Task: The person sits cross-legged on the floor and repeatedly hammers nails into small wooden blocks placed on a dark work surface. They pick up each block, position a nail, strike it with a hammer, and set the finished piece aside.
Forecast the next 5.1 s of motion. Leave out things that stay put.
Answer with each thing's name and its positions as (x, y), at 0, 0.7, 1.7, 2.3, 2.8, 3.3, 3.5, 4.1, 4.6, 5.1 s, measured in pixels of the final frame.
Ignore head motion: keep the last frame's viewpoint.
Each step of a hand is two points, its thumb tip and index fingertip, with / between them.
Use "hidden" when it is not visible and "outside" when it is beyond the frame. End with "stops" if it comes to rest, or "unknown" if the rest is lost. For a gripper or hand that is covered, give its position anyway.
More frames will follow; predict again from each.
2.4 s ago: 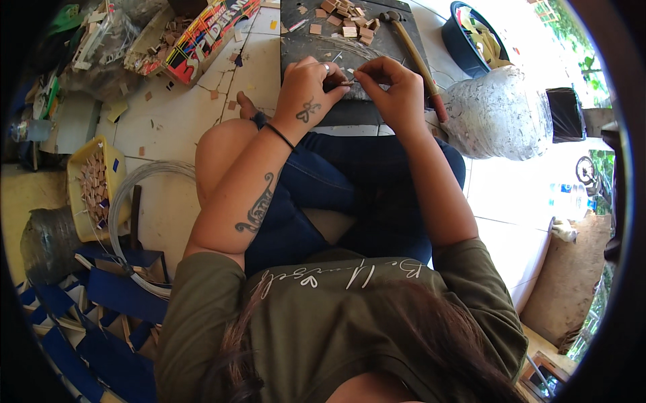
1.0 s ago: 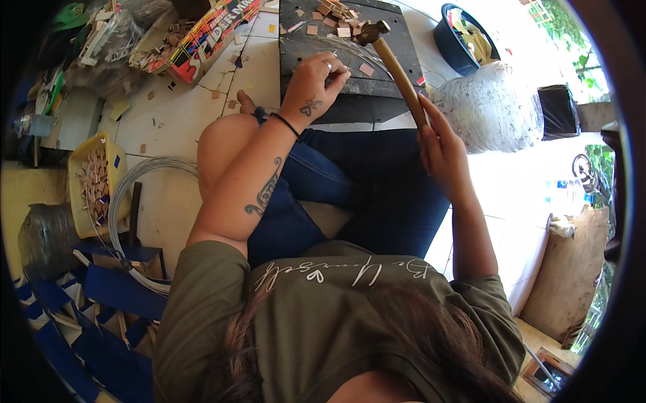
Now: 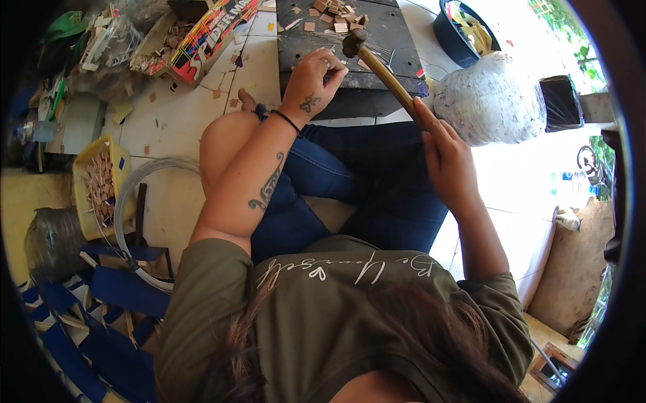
wooden-handled hammer: (392, 83) (390, 85) (408, 49) stops
small wooden block: hidden hidden hidden (313, 10) (339, 60) (338, 73) (337, 74) (341, 75) (341, 76) (341, 69)
thin wire nail: hidden hidden hidden (388, 63) (379, 50) (358, 59) (361, 59) (355, 72) (350, 72) (348, 68)
left hand: (345, 70)/(337, 72) (344, 71)/(337, 73) (85, 156)/(79, 154) (318, 12)/(308, 5) (337, 65)/(338, 59) (339, 79)/(341, 73) (340, 78)/(344, 71) (344, 78)/(341, 71) (345, 81)/(340, 71) (351, 72)/(346, 69)
right hand: (431, 134)/(424, 95) (425, 133)/(418, 97) (362, 51)/(367, 46) (384, 53)/(383, 44) (377, 58)/(374, 55) (357, 63)/(358, 58) (362, 63)/(363, 59) (360, 62)/(363, 61) (354, 65)/(358, 62) (351, 64)/(355, 60)

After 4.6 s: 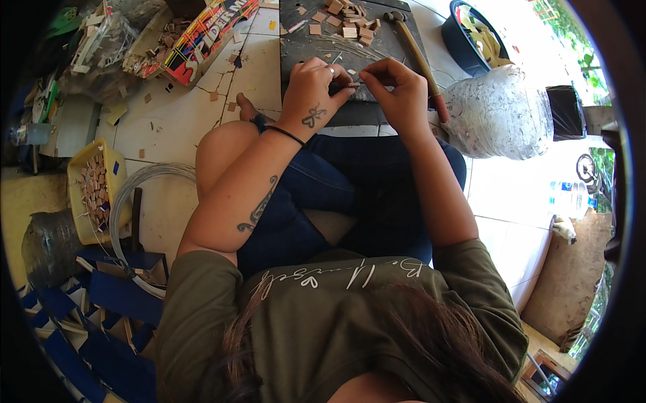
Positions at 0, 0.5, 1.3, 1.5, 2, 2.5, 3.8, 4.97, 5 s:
wooden-handled hammer: (420, 61) (420, 61) (414, 69) (410, 94) (412, 101) (412, 96) (421, 65) stops
left hand: (351, 91)/(346, 80) (358, 83)/(353, 79) (357, 80)/(350, 82) (357, 81)/(350, 82) (356, 81)/(351, 81) (357, 81)/(352, 80) (151, 75)/(141, 57) (346, 61)/(347, 52) (347, 67)/(349, 58)
right hand: (362, 76)/(367, 72) (359, 75)/(364, 70) (432, 117)/(426, 92) (435, 152)/(435, 115) (434, 161)/(433, 122) (430, 159)/(431, 122) (376, 52)/(380, 50) (397, 66)/(398, 64) (393, 67)/(395, 65)

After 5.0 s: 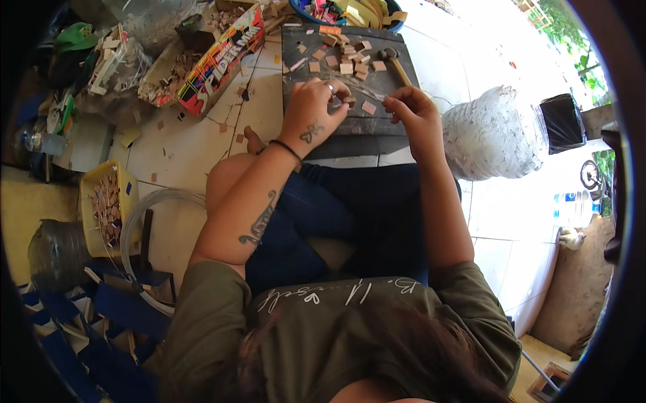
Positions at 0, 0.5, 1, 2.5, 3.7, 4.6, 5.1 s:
wooden-handled hammer: (406, 80) (406, 80) (406, 80) (406, 80) (406, 80) (409, 127) (403, 137)
small wooden block: (342, 102) (345, 117) (346, 116) (346, 116) (350, 111) stops
thin wire nail: (384, 99) (358, 117) (356, 116) (357, 116) (357, 109) hidden hidden
left hand: (344, 103)/(345, 94) (349, 121)/(348, 114) (350, 120)/(347, 114) (349, 120)/(349, 110) (358, 115)/(355, 110) stops
right hand: (386, 101)/(387, 98) (363, 107)/(368, 104) (361, 108)/(364, 105) (363, 110)/(366, 107) (360, 109)/(364, 103) (435, 178)/(433, 150) (432, 190)/(432, 158)

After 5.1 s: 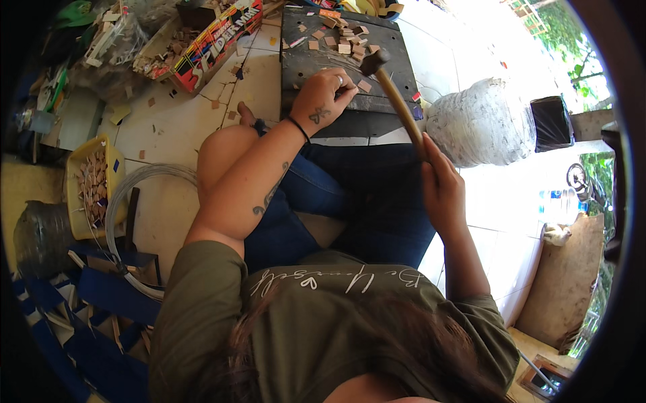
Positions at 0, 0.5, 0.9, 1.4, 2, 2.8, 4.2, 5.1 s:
wooden-handled hammer: (401, 107) (397, 112) (407, 69) (403, 63) stops
small wooden block: (347, 89) (346, 88) (306, 75) hidden hidden hidden hidden hidden
small wooden block: hidden hidden hidden hidden hidden (327, 22) (342, 100) (342, 95)
thin wire nail: hidden hidden hidden hidden hidden (367, 79) (352, 95) (348, 92)
left hand: (355, 90)/(349, 91) (356, 91)/(349, 91) (310, 77)/(306, 76) (79, 163)/(79, 168) (103, 129)/(94, 121) (320, 31)/(326, 15) (344, 104)/(342, 98) (351, 97)/(348, 95)
right hand: (426, 164)/(426, 132) (420, 163)/(420, 135) (410, 100)/(415, 83) (370, 79)/(374, 75) (371, 73)/(375, 74) (371, 82)/(373, 72) (357, 94)/(359, 89) (358, 92)/(363, 81)

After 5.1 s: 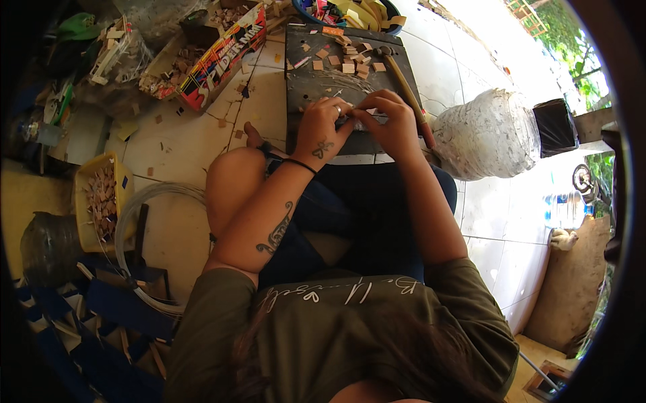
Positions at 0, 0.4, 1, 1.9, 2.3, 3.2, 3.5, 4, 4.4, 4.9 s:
wooden-handled hammer: (409, 93) (407, 88) (399, 144) (399, 140) (406, 125) (403, 80) stops
small wooden block: (347, 116) (348, 116) (348, 115) (348, 114) (345, 118) (90, 187) hidden hidden hidden hidden
small wooden block: hidden hidden hidden hidden hidden hidden hidden hidden (344, 67) (348, 98)
left hand: (355, 118)/(353, 116) (357, 118)/(350, 120) (356, 117)/(347, 118) (356, 118)/(348, 120) (354, 118)/(348, 119) (88, 185)/(87, 188) (76, 181)/(71, 183) (279, 67)/(275, 53) (347, 73)/(339, 66) (349, 100)/(346, 93)
right hand: (363, 112)/(368, 101) (414, 108)/(418, 102) (426, 195)/(424, 160) (428, 189)/(426, 156) (422, 174)/(422, 142) (374, 98)/(383, 96) (387, 85)/(389, 87) (378, 88)/(379, 75) (376, 97)/(378, 95) (384, 95)/(385, 94)

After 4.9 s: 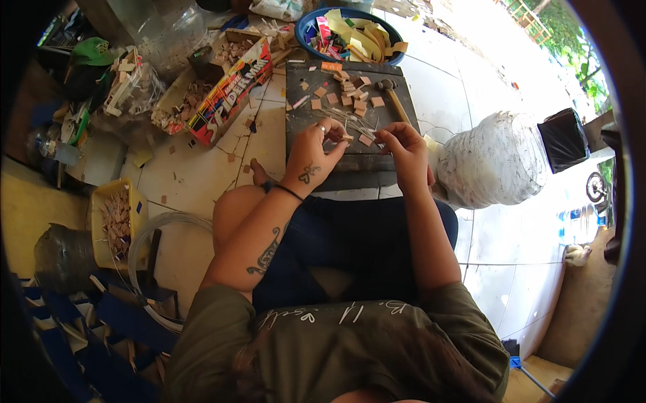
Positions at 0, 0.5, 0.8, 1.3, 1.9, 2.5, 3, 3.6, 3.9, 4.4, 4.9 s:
wooden-handled hammer: (405, 118) (405, 118) (405, 118) (405, 118) (408, 120) (396, 186) (392, 187) (397, 180) (408, 159) (402, 116) (397, 100)
small wooden block: (345, 137) (346, 154) (346, 153) (347, 154) (346, 148) (345, 149) (345, 149) (346, 148) (345, 148) (133, 178) hidden
thin wire nail: (376, 128) (359, 149) (355, 150) (352, 151) hidden hidden hidden hidden hidden hidden hidden
left hand: (346, 139)/(343, 132) (348, 158)/(345, 151) (349, 158)/(345, 151) (349, 156)/(346, 150) (354, 150)/(350, 151) (351, 151)/(349, 152) (352, 151)/(348, 151) (352, 150)/(348, 152) (352, 149)/(349, 150) (136, 177)/(134, 176) (156, 143)/(148, 130)
right hand: (381, 131)/(382, 131) (363, 146)/(367, 140) (359, 145)/(363, 140) (355, 147)/(358, 142) (416, 143)/(423, 131) (419, 232)/(420, 195) (418, 229)/(419, 195) (414, 227)/(415, 193) (420, 204)/(424, 175) (392, 143)/(397, 123) (376, 124)/(378, 122)

